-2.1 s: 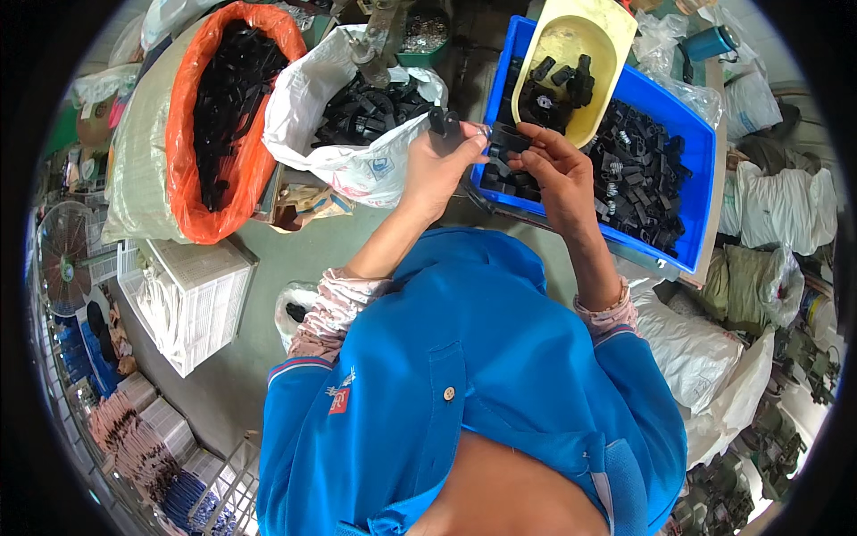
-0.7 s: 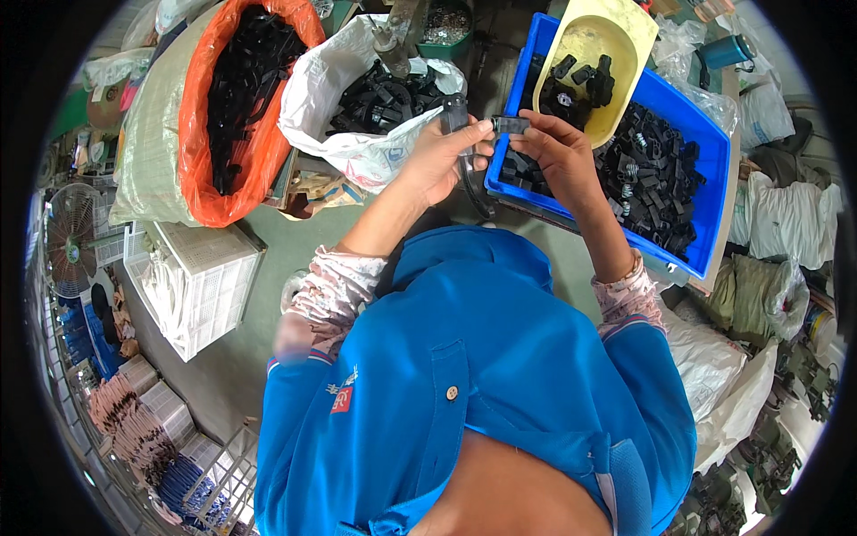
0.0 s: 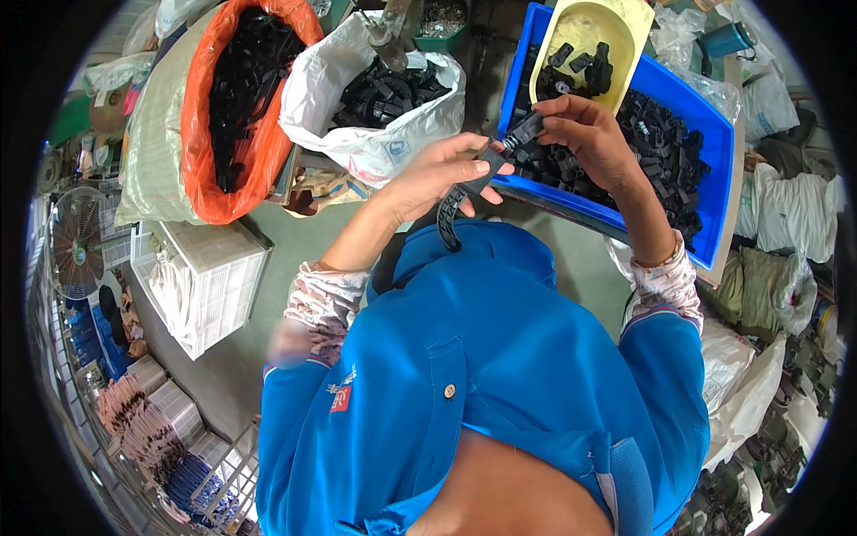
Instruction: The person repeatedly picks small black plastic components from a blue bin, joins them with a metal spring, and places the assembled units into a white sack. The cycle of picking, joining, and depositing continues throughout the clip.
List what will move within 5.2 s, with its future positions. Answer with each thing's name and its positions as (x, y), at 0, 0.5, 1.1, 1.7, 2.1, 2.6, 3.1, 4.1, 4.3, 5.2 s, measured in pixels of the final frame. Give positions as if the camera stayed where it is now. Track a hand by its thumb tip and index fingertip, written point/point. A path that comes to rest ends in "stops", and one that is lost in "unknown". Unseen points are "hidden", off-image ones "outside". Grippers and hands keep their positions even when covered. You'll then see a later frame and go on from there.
curved black plastic lever: (461, 192) (470, 198) (473, 195) (463, 159) (435, 137) (438, 102) (416, 95) (381, 86) (377, 79) (360, 45)
small black plastic block: (529, 129) (531, 135) (517, 142) (508, 136) hidden hidden hidden hidden hidden hidden
black plastic bracket: hidden hidden hidden hidden hidden hidden (579, 75) (409, 60) (401, 52) (423, 32)
left hand: (486, 162)/(500, 152) (496, 174)/(509, 162) (497, 169)/(507, 158) (490, 156)/(471, 156) (461, 130)/(442, 136) (451, 110)/(431, 116) (425, 100)/(408, 103) (380, 93)/(366, 86) (371, 85)/(368, 66) (361, 51)/(354, 40)
right hand: (548, 121)/(537, 112) (547, 130)/(535, 119) (529, 143)/(520, 132) (541, 127)/(531, 114) (578, 61)/(569, 50) (581, 66)/(572, 54) (584, 77)/(581, 62) (420, 45)/(423, 52) (410, 36)/(411, 44) (458, 17)/(452, 23)

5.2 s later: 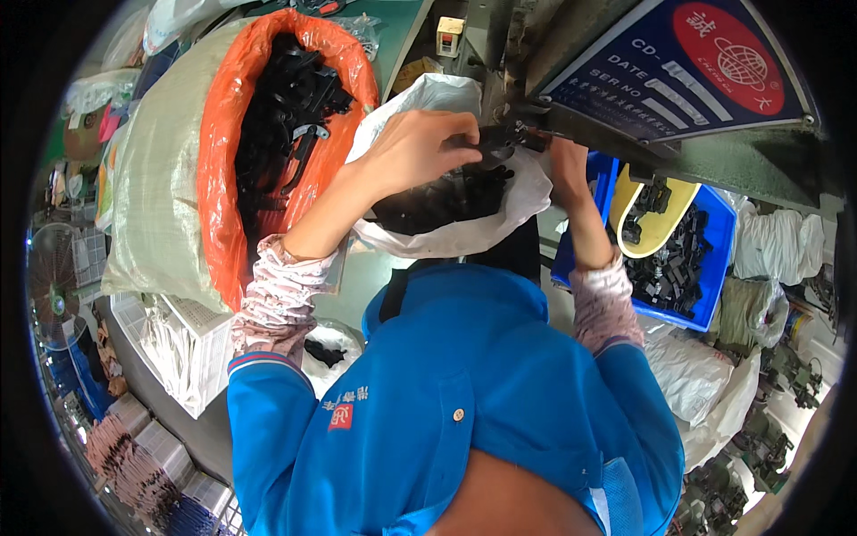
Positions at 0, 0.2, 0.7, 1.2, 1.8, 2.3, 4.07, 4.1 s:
curved black plastic lever: (466, 142) (469, 141) (493, 142) (492, 160) (490, 181) hidden hidden hidden
black plastic bracket: (528, 137) (526, 137) (549, 134) hidden hidden hidden hidden hidden
curved black plastic lever: hidden hidden hidden hidden (267, 175) (379, 221) (632, 261) (630, 259)
left hand: (478, 158)/(467, 139) (474, 157)/(465, 141) (479, 169)/(473, 148) (316, 155)/(303, 137) (274, 182)/(263, 171) (392, 184)/(383, 167) (646, 270)/(659, 244) (645, 267)/(656, 243)
right hand: (549, 115)/(538, 116) (533, 101)/(530, 100) (537, 114)/(538, 108) (546, 140)/(538, 130) (507, 141)/(500, 140) (642, 252)/(642, 249) (676, 263)/(674, 237) (673, 263)/(668, 238)

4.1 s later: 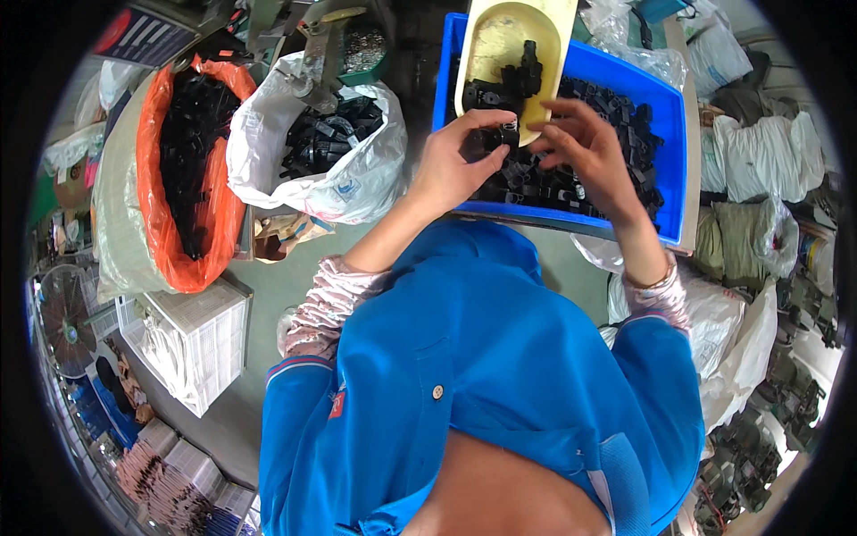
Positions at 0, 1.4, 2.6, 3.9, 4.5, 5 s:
curved black plastic lever: (477, 143) (459, 165) (440, 211) (447, 197) (382, 171) (350, 146)
small black plastic block: (501, 137) (513, 149) (499, 133) (478, 178) hidden hidden
small metal spring: (512, 127) hidden (481, 151) hidden hidden hidden
black plastic bracket: hidden hidden hidden hidden (500, 105) (409, 93)
left hand: (506, 150)/(508, 115) (490, 148)/(480, 138) (465, 193)/(470, 158) (473, 198)/(455, 190) (406, 162)/(389, 167) (375, 148)/(353, 148)
right hand: (544, 134)/(536, 109) (532, 154)/(527, 139) (518, 121)/(500, 112) (500, 178)/(488, 174) (509, 117)/(500, 101) (429, 59)/(413, 82)

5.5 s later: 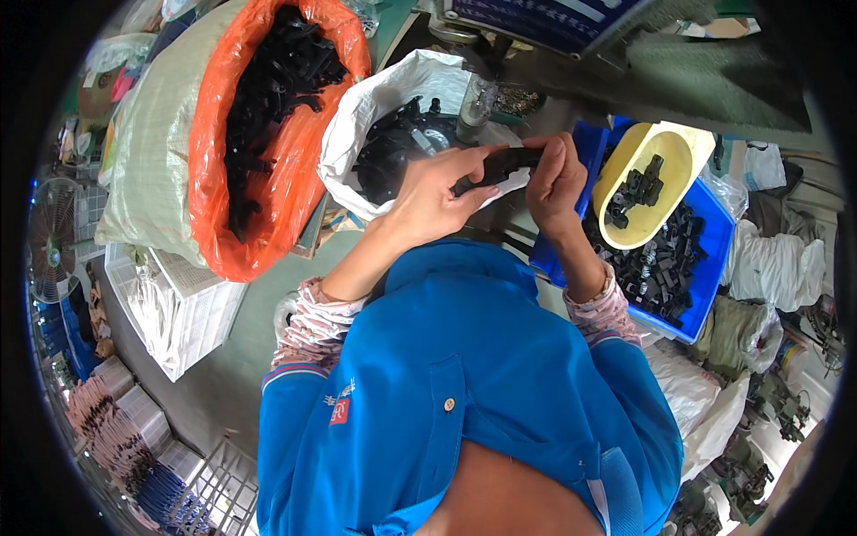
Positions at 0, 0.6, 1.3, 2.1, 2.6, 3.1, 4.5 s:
curved black plastic lever: (474, 178) (449, 108) (442, 107) hidden hidden hidden hidden
black plastic bracket: (528, 157) (505, 102) (508, 107) hidden hidden hidden hidden
curved black plastic lever: hidden hidden hidden hidden (278, 109) (382, 159) (601, 264)
left hand: (487, 189)/(485, 166) (458, 120)/(468, 94) (443, 124)/(441, 108) (293, 75)/(277, 71) (278, 111)/(274, 112) (369, 159)/(380, 140) (621, 262)/(618, 254)
right hand: (550, 141)/(528, 146) (530, 97)/(517, 90) (515, 94)/(511, 74) (533, 103)/(528, 88) (515, 103)/(510, 103) (505, 117)/(497, 111) (624, 224)/(627, 221)

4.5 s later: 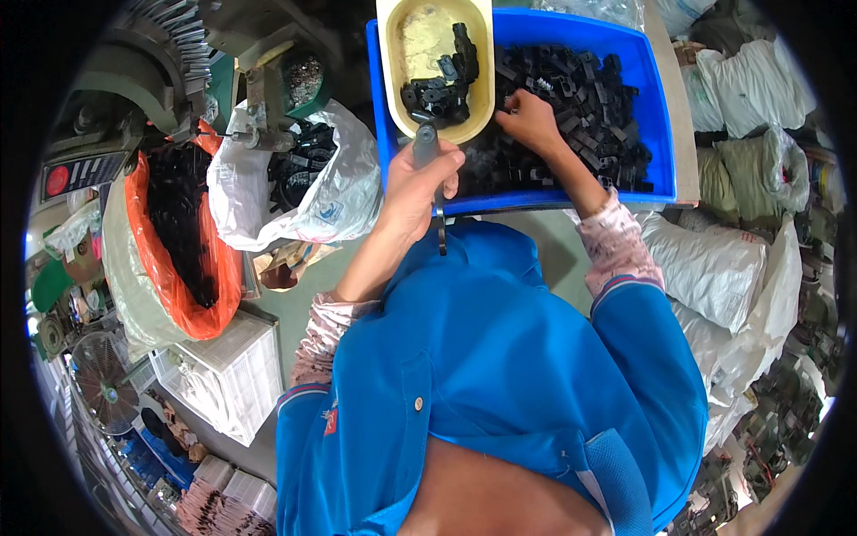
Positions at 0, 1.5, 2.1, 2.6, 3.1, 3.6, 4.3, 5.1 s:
curved black plastic lever: (433, 174) (481, 173) (482, 148) (465, 169) (444, 148) (437, 153) (445, 151) (425, 157)
small black plastic block: (508, 105) (555, 162) (503, 144) (494, 141) (478, 140) (466, 146) stops
small metal spring: hidden (522, 153) (524, 149) (506, 139) (507, 134) (473, 143) hidden hidden
left hand: (457, 157)/(451, 151) (510, 144)/(508, 144) (515, 153)/(509, 140) (491, 142)/(487, 136) (478, 158)/(469, 127) (470, 164)/(460, 140) (489, 166)/(462, 137) (459, 136)/(440, 115)
right hand: (501, 113)/(510, 107) (537, 159)/(531, 146) (536, 146)/(530, 144) (518, 150)/(510, 130) (513, 136)/(513, 125) (493, 146)/(486, 138) (494, 149)/(488, 136) (470, 166)/(469, 127)

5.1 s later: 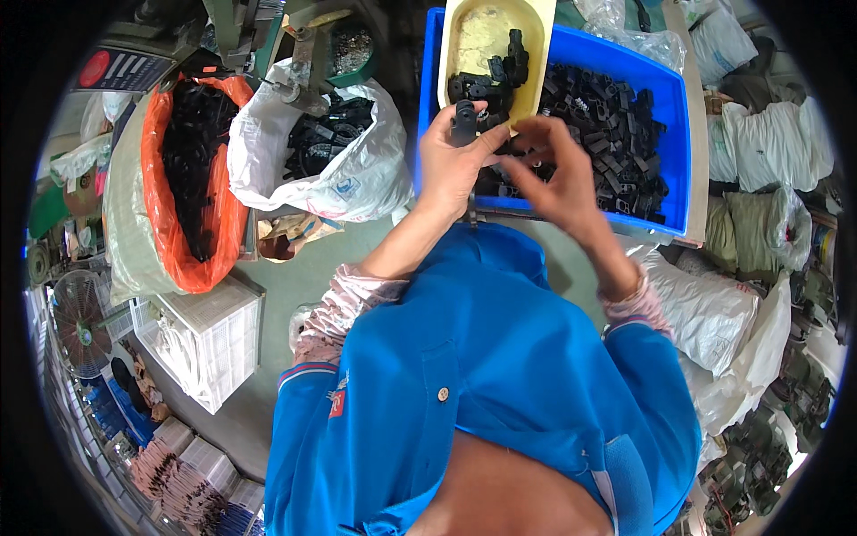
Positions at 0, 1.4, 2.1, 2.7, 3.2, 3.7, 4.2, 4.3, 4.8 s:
curved black plastic lever: (466, 145) (447, 168) (450, 205) (459, 211) (456, 214) (447, 204) (386, 178) (375, 176) (348, 134)
small black plastic block: (509, 146) (507, 138) (528, 136) (504, 154) (494, 162) (475, 176) hidden hidden hidden
small metal spring: hidden (483, 138) (511, 146) hidden hidden hidden hidden hidden hidden
black plastic bracket: hidden hidden hidden hidden hidden (514, 47) (514, 47) (516, 45) (429, 73)
left hand: (504, 131)/(488, 108) (477, 133)/(480, 131) (479, 179)/(485, 159) (487, 191)/(495, 168) (481, 192)/(483, 171) (474, 204)/(460, 181) (412, 166)/(397, 176) (399, 165)/(384, 177) (362, 140)/(348, 147)
right hand: (509, 162)/(516, 125) (526, 144)/(519, 122) (545, 128)/(526, 116) (517, 147)/(512, 136) (510, 157)/(509, 149) (489, 173)/(485, 167) (530, 49)/(536, 44) (528, 56)/(534, 50) (445, 50)/(449, 60)

